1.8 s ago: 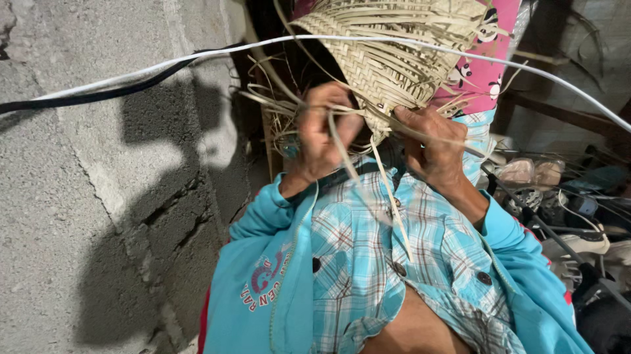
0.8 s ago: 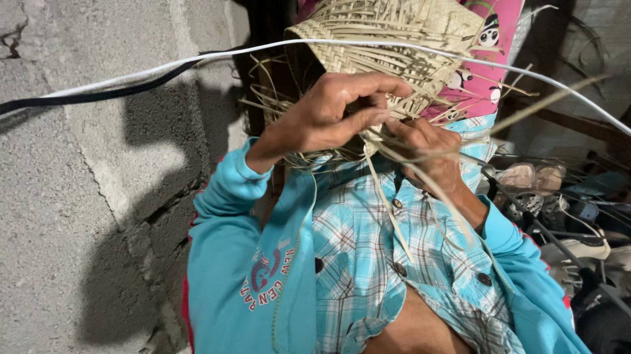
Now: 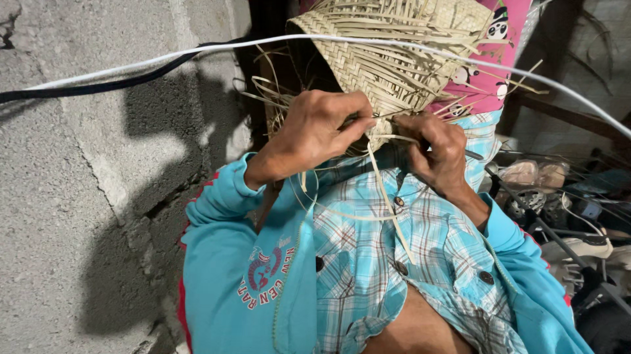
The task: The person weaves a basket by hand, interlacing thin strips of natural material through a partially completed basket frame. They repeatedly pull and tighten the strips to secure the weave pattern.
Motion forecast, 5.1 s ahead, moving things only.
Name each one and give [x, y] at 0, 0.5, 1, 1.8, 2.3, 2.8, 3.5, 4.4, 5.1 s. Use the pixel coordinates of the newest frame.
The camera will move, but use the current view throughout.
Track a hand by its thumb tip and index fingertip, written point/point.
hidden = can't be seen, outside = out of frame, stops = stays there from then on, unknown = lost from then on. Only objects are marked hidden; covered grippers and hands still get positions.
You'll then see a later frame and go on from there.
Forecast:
woven straw basket: [394, 54] [395, 56] [398, 55] [398, 55] [398, 53] [399, 54] [396, 61] [399, 67] [399, 70]
thin metal weaving tool: [471, 154] [467, 154] hidden hidden hidden hidden hidden hidden [515, 187]
left hand: [375, 122]/[365, 119] [358, 114]/[360, 107] [373, 109]/[369, 108] [371, 111]/[363, 110] [372, 112]/[363, 111] [374, 102]/[368, 105] [366, 93]/[348, 85] [366, 97]/[381, 97] [385, 121]/[381, 135]
right hand: [412, 141]/[401, 120] [407, 124]/[406, 121] [408, 122]/[408, 118] [402, 123]/[407, 120] [403, 120]/[406, 115] [405, 120]/[402, 112] [417, 153]/[390, 123] [516, 154]/[537, 126] [419, 168]/[405, 133]

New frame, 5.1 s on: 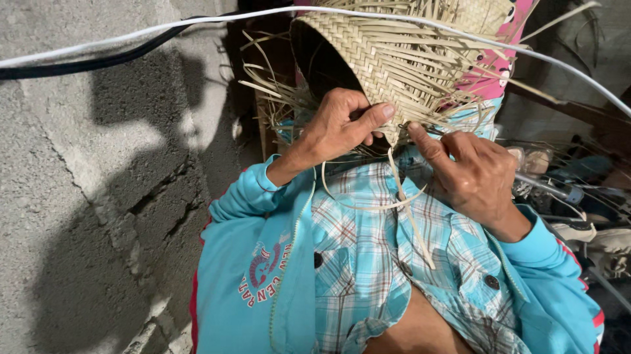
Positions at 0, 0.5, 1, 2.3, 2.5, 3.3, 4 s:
thin metal weaving tool: [527, 181] [496, 160] [487, 147] [482, 149] [482, 148] [479, 139] [469, 143]
left hand: [391, 110]/[385, 125] [385, 107]/[386, 123] [349, 97]/[351, 88] [323, 103]/[321, 101] [340, 94]/[338, 94] [362, 111]/[360, 103] [367, 112]/[364, 106]
right hand: [424, 160]/[413, 123] [419, 149]/[401, 118] [417, 124]/[411, 116] [411, 128]/[403, 118] [408, 128]/[403, 116] [404, 131]/[393, 122] [395, 119]/[401, 116]

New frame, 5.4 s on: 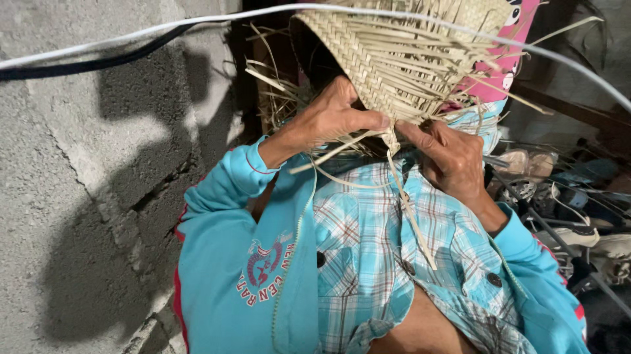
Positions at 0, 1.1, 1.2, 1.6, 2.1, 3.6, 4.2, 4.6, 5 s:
thin metal weaving tool: [492, 160] [532, 171] [536, 172] [516, 164] [487, 139] [481, 145] hidden hidden hidden
left hand: [385, 122]/[399, 109] [396, 108]/[400, 94] [395, 105]/[401, 93] [394, 104]/[400, 96] [385, 99]/[398, 101] [396, 109]/[387, 107] [385, 108]/[381, 108] [381, 112]/[378, 112] [392, 109]/[385, 106]
right hand: [427, 148]/[402, 120] [467, 163]/[457, 154] [448, 140]/[422, 116] [437, 142]/[415, 109] [426, 121]/[413, 107] [415, 115]/[416, 109] [417, 115]/[421, 113] stops

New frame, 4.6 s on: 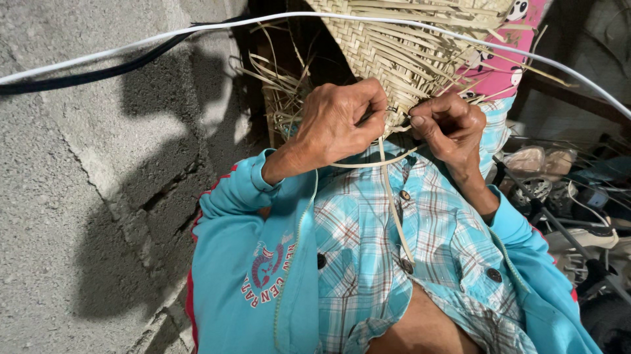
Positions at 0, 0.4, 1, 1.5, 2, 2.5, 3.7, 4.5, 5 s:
thin metal weaving tool: hidden hidden [491, 147] [497, 155] [517, 176] hidden hidden [534, 179] [526, 176]
left hand: [378, 113]/[374, 114] [389, 110]/[382, 107] [391, 108]/[377, 106] [372, 97]/[368, 92] [393, 116]/[397, 127] [381, 98]/[387, 116] [365, 92]/[374, 105] [384, 100]/[391, 110] [390, 104]/[395, 112]
right hand: [417, 116]/[420, 114] [417, 115]/[419, 114] [416, 121]/[407, 104] [430, 137]/[407, 111] [438, 148]/[420, 127] [486, 142]/[487, 131] [527, 131]/[524, 130] [454, 136]/[444, 116] [439, 151]/[424, 123]

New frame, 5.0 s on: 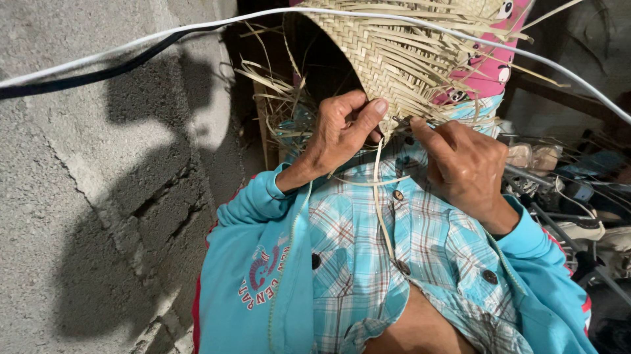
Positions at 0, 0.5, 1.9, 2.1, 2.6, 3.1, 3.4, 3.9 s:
woven straw basket: [396, 54] [397, 51] [406, 42] [405, 39] [399, 39] [402, 41] stops
thin metal weaving tool: [518, 171] [505, 162] [494, 156] [493, 154] [492, 156] [493, 153] [493, 152] hidden
left hand: [382, 106]/[388, 113] [381, 102]/[391, 108] [384, 112]/[370, 108] [379, 108]/[364, 105] [376, 128]/[388, 113] [369, 141]/[373, 130] [381, 112]/[374, 110] [387, 112]/[377, 106]
right hand: [432, 150]/[416, 123] [425, 140]/[409, 116] [415, 122]/[414, 114] [413, 123]/[412, 113] [412, 121]/[412, 113] stops

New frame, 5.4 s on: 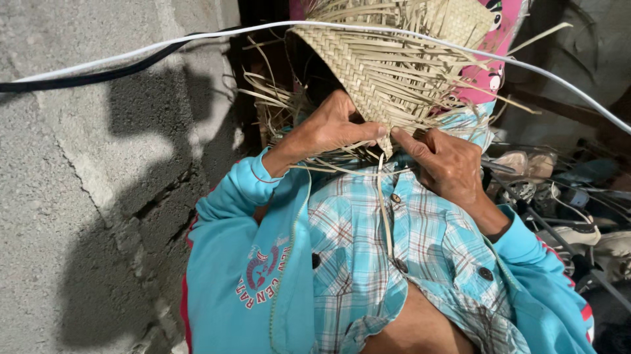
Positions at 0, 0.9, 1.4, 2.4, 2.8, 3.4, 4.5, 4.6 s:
woven straw basket: [394, 64] [392, 57] [393, 57] [397, 55] [397, 51] [397, 54] stops
thin metal weaving tool: [493, 165] [505, 169] [512, 171] [480, 152] [480, 154] hidden [480, 155] [481, 154]
left hand: [386, 131]/[380, 134] [403, 117]/[397, 100] [385, 105]/[380, 121] [379, 114]/[374, 83] [388, 150]/[393, 135] [377, 117]/[372, 113] [382, 110]/[365, 100] [368, 107]/[345, 89]
right hand: [420, 154]/[396, 129] [476, 188]/[454, 180] [425, 154]/[408, 116] [411, 131]/[405, 115] [410, 125]/[408, 112] [407, 122]/[410, 121] [417, 132]/[404, 114] [417, 131]/[404, 112]

